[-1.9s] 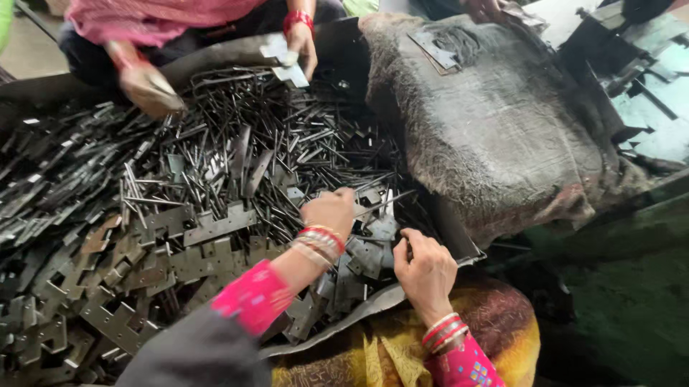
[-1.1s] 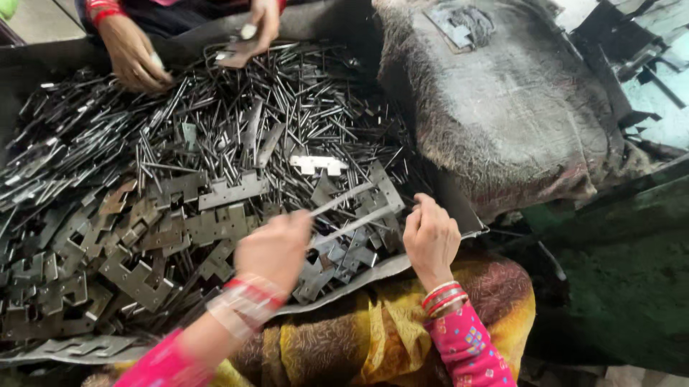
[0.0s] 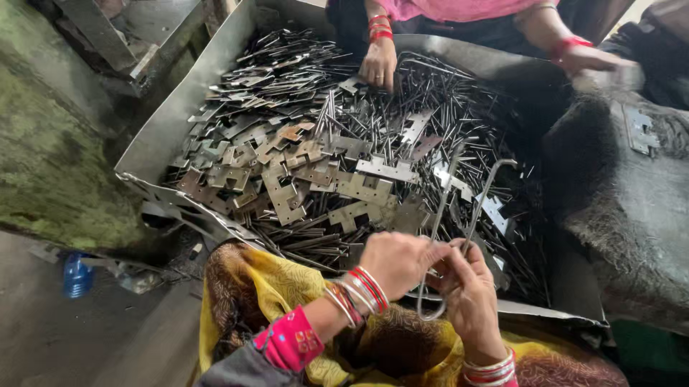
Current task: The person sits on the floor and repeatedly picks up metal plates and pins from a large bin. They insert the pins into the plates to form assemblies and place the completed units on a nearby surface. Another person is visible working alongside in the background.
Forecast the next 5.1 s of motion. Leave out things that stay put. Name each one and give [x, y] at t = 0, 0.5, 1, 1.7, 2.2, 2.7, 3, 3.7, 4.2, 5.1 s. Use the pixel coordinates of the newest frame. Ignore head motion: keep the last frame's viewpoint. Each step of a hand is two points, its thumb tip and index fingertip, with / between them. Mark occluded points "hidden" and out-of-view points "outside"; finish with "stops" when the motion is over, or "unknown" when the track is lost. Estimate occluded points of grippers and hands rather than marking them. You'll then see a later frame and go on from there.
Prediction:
U-shaped metal hook tool: [458, 231] [524, 279] [494, 251] [213, 131] [264, 154] [324, 192] [343, 199] [358, 208] [359, 200] [348, 184]
notched steel hinge plate: hidden hidden hidden hidden hidden hidden hidden hidden [284, 184] [249, 143]
left hand: [442, 245]/[417, 256] [374, 191]/[367, 175] [436, 207]/[429, 186] [209, 170]/[189, 157] [207, 176]/[180, 161] [251, 178]/[237, 184] [261, 194]/[242, 187] [252, 194]/[241, 184] [294, 192]/[282, 176] [222, 124]/[237, 129]
right hand: [467, 245]/[450, 242] [531, 290]/[519, 278] [493, 272]/[491, 254] [244, 145]/[240, 119] [302, 169]/[287, 152] [370, 211]/[340, 184] [396, 229]/[364, 190] [399, 253]/[393, 215] [394, 252]/[394, 213] [368, 227]/[380, 202]

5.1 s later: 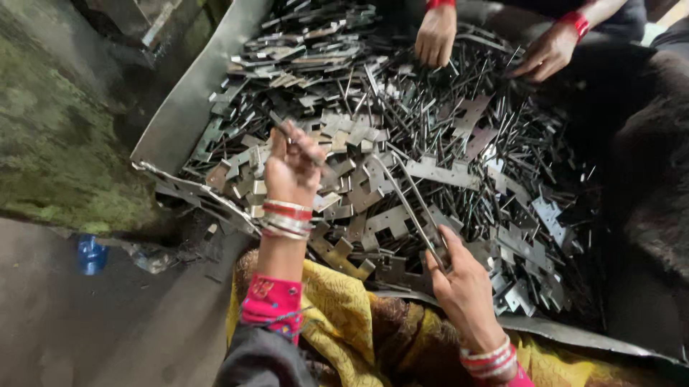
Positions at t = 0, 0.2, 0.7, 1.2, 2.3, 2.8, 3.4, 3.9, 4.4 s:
U-shaped metal hook tool: [415, 206] [418, 207] [534, 216] [582, 258] stops
notched steel hinge plate: [301, 145] [282, 187] [318, 208] [321, 210] [402, 250] [416, 255] [423, 262] [468, 274] outside
dark notched hinge plate: hidden hidden [449, 265] [449, 265] [492, 249] [476, 244] [432, 255] [479, 272] outside
steel hinge pin: hidden hidden hidden hidden [401, 202] [417, 233] [429, 242] [484, 258] outside
left hand: [273, 121]/[290, 129] [245, 143]/[282, 149] [313, 228]/[312, 188] [309, 223]/[315, 185] [408, 217]/[413, 212] [418, 226]/[423, 211] [399, 216]/[426, 214] [354, 223]/[343, 213] [330, 178]/[332, 185]
right hand: [430, 255]/[444, 226] [429, 256]/[451, 226] [524, 257]/[559, 240] [445, 285]/[462, 260] [512, 234]/[515, 228] [479, 224]/[483, 213] [441, 268]/[440, 245] [488, 282]/[484, 267] outside

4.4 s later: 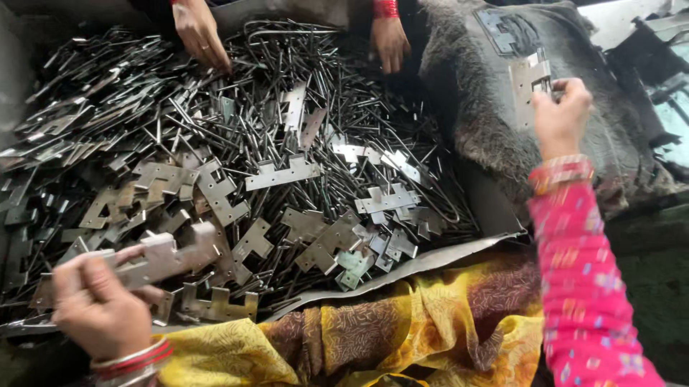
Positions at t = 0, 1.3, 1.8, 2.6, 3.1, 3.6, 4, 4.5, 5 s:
notched steel hinge plate: [525, 91] [497, 104] [497, 104] [497, 104] [497, 104] [497, 104] [497, 104] hidden hidden
dark notched hinge plate: [537, 86] [511, 102] [511, 102] [511, 102] [511, 102] [511, 102] [511, 102] hidden hidden
notched steel hinge plate: [151, 261] [285, 234] [162, 250] [232, 291] [292, 254] [544, 91] [530, 97] [516, 104] hidden
dark notched hinge plate: [328, 245] [316, 244] [343, 237] [244, 277] [304, 243] [558, 84] [540, 95] [527, 103] hidden
steel hinge pin: hidden hidden [246, 252] [256, 260] [319, 228] hidden hidden hidden hidden
notched steel hinge plate: hidden hidden hidden hidden hidden [188, 266] [222, 254] [75, 326] [234, 272]
brownish notched hinge plate: [305, 225] [305, 225] [305, 225] [305, 225] [305, 225] [305, 225] [305, 225] [293, 226] [289, 223]
left hand: [96, 257]/[114, 258] [294, 251]/[279, 239] [203, 230]/[209, 227] [222, 256]/[256, 237] [208, 285]/[204, 272] [165, 279]/[156, 271] [219, 287]/[203, 272] [61, 310]/[76, 290] [251, 287]/[235, 270]
right hand: [539, 96]/[552, 86] [340, 251]/[339, 235] [366, 250]/[368, 238] [296, 269]/[291, 252] [328, 253]/[321, 237] [557, 109]/[570, 96] [525, 109]/[551, 97] [313, 235]/[323, 219] [303, 230]/[314, 219]

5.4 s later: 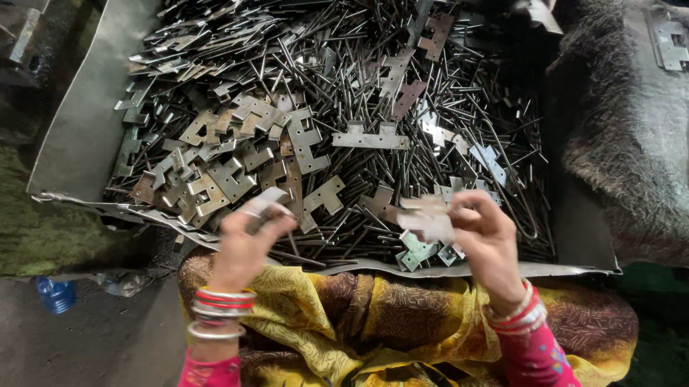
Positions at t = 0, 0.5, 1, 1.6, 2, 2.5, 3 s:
notched steel hinge plate: [264, 206] [337, 239] [343, 246] [418, 225] [685, 140] [662, 133] [662, 133]
brownish notched hinge plate: [425, 218] [391, 201] [353, 240] [431, 221] outside [686, 140] hidden
steel hinge pin: hidden hidden [348, 223] [434, 209] outside hidden hidden
left hand: [292, 221]/[286, 215] [329, 208]/[355, 214] [320, 215]/[355, 208] [328, 208]/[310, 191] [336, 219]/[314, 194] [340, 195]/[335, 191] [307, 172]/[304, 147]
right hand: [455, 219]/[448, 204] [393, 223]/[398, 201] [381, 249]/[383, 223] [442, 238]/[440, 224] outside [471, 197]/[474, 186] [425, 220]/[422, 222]

